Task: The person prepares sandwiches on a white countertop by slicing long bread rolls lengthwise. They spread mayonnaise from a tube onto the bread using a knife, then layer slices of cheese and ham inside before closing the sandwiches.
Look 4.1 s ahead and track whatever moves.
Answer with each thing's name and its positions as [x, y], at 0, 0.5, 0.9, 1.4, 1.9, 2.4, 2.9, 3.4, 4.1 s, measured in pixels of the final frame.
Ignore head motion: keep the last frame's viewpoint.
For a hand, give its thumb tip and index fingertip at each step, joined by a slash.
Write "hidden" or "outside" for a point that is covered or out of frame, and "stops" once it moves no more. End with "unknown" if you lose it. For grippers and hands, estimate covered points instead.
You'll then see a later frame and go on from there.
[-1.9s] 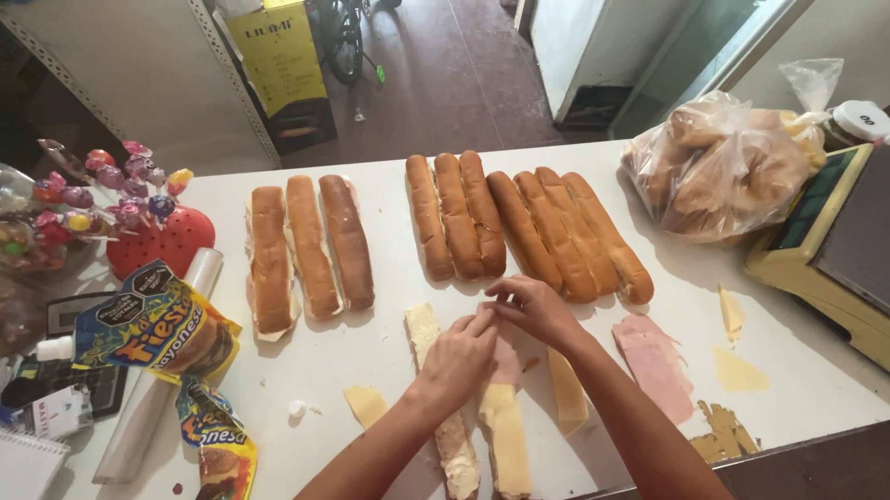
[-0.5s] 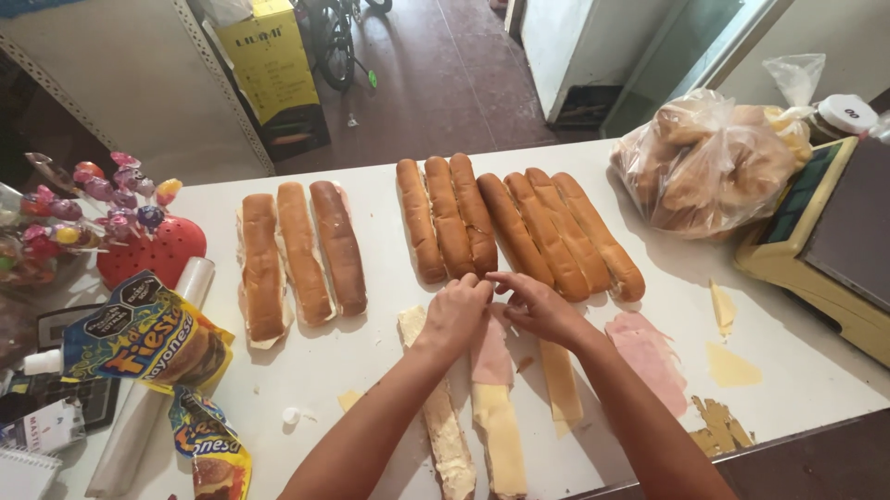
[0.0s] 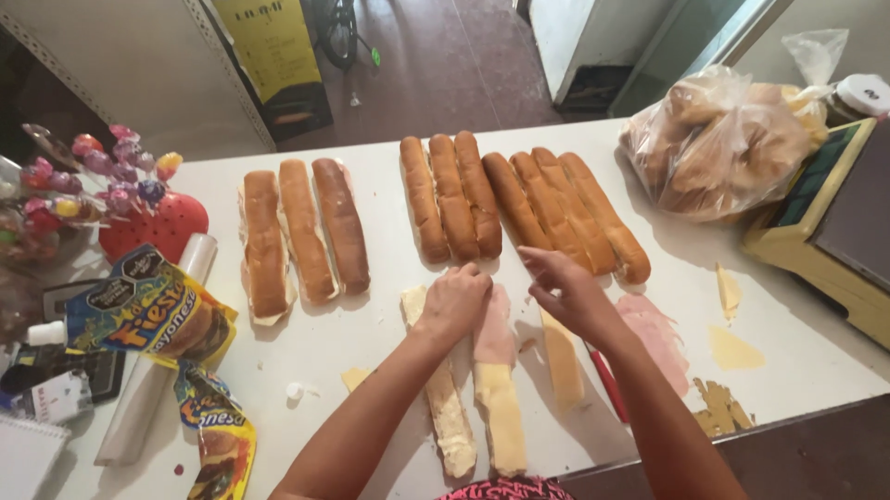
ham slice: [655, 340] [655, 340] [655, 340] [655, 340] [658, 353] [695, 360] [588, 437] [520, 458] [510, 436]
left hand: [486, 292]/[481, 292] [464, 347]/[463, 335] [491, 382]/[488, 380] [483, 379]/[483, 376] [481, 376]/[481, 364] [495, 376]/[493, 364] [553, 438]/[540, 398] [516, 479]/[499, 476] [495, 446]/[503, 411]
right hand: [535, 294]/[520, 247] [486, 365]/[480, 329] [496, 368]/[485, 331] [617, 319]/[616, 307] [625, 321]/[625, 317] [684, 329]/[679, 332] [572, 407]/[555, 387] [531, 442]/[514, 411] [502, 379]/[494, 351]

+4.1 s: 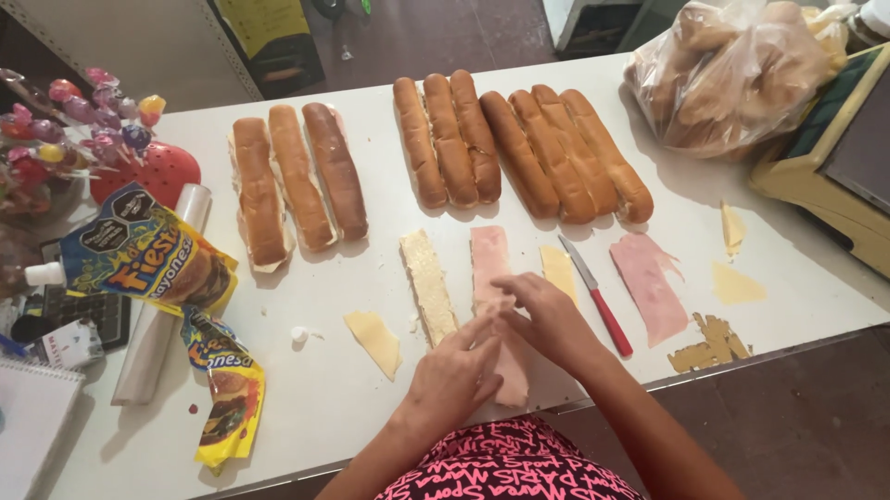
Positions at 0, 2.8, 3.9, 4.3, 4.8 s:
bread roll top half: [434, 303] [434, 303] [437, 325] [459, 314] [492, 321]
left hand: [495, 375]/[502, 342] [407, 393]/[386, 368] [467, 413]/[438, 391] [469, 405]/[454, 380] [504, 408]/[503, 394]

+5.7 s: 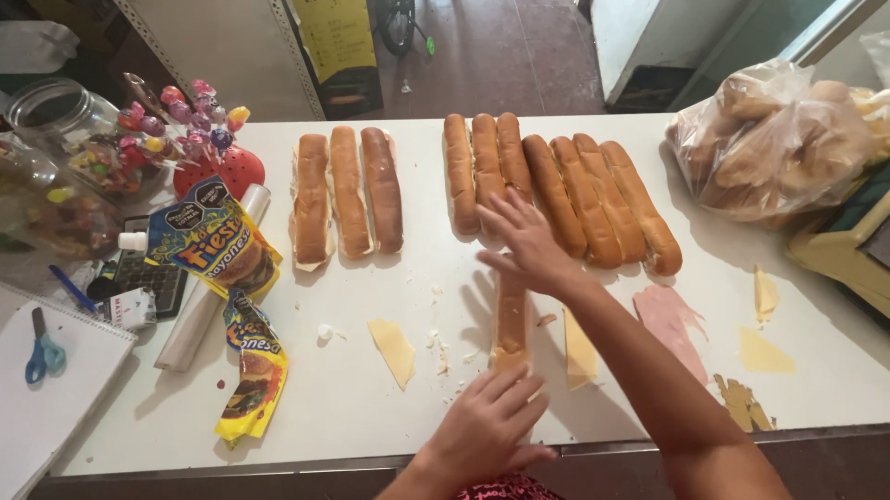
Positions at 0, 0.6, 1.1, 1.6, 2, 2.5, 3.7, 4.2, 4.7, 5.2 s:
bread roll top half: [512, 331] [510, 321] [510, 321] [510, 321] [510, 321] [510, 321] [519, 348] [525, 352] [506, 307] [426, 200]
bread roll bottom half with cheese: hidden hidden hidden hidden hidden hidden [520, 355] [530, 356] [508, 312] [429, 206]
left hand: [560, 457]/[543, 401] [583, 425]/[583, 351] [578, 408]/[572, 356] [553, 409]/[552, 364] [564, 487]/[588, 434] [569, 477]/[586, 428] [542, 262]/[509, 236] [560, 296]/[526, 259] [521, 241]/[488, 195] [426, 130]/[394, 100]
right hand: [478, 256]/[477, 209] [449, 283]/[449, 225] [451, 287]/[450, 231] [466, 270]/[472, 213] [449, 335]/[446, 269] [453, 336]/[451, 275] [546, 422]/[577, 369] [544, 424]/[580, 373] [505, 391]/[543, 327] [443, 256]/[478, 203]

